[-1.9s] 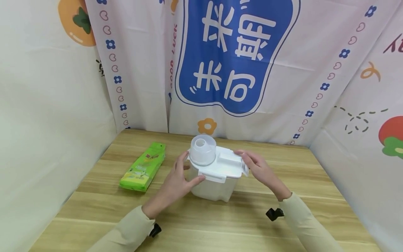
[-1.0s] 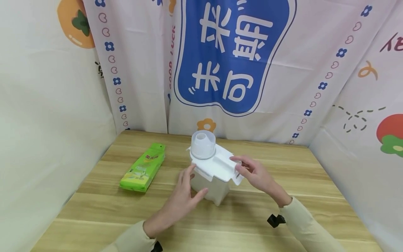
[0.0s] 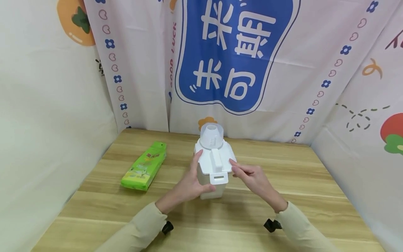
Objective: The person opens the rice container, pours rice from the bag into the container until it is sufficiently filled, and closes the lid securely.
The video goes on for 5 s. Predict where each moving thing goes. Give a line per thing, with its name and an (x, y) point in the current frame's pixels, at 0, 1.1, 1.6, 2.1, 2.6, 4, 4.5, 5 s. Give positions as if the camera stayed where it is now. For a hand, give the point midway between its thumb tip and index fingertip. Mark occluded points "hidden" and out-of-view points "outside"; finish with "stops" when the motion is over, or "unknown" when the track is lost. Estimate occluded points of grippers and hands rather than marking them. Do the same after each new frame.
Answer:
right hand: (226, 167) (221, 172) (220, 171) (220, 171) (219, 172) (221, 171) (226, 157) (220, 144)

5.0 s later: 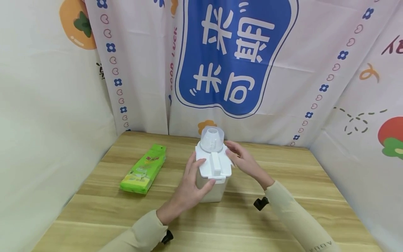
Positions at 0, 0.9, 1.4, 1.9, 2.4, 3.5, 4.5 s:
left hand: (205, 169) (217, 174) (216, 172) (207, 167) (201, 161) (193, 155) (196, 161)
right hand: (220, 147) (216, 141) (220, 143) (223, 148) (226, 153) (234, 158) (226, 155)

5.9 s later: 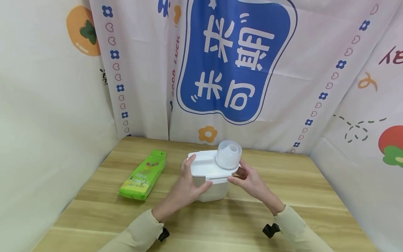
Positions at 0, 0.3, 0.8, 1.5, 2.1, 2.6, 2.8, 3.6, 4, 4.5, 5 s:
left hand: (198, 168) (198, 169) (198, 169) (198, 168) (199, 167) (199, 167) (199, 168) (198, 168) (197, 165) (196, 163) (195, 161)
right hand: (225, 165) (224, 166) (224, 166) (224, 166) (225, 165) (225, 165) (226, 165) (234, 156) (235, 155) (234, 158) (233, 165)

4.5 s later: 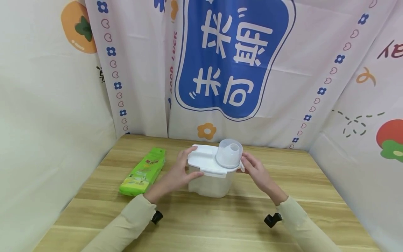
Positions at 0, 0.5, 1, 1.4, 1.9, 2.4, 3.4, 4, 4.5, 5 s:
left hand: (195, 160) (194, 158) (192, 155) (189, 152) (198, 160) (210, 166) stops
right hand: (233, 155) (232, 162) (230, 165) (227, 168) (227, 161) (226, 163) stops

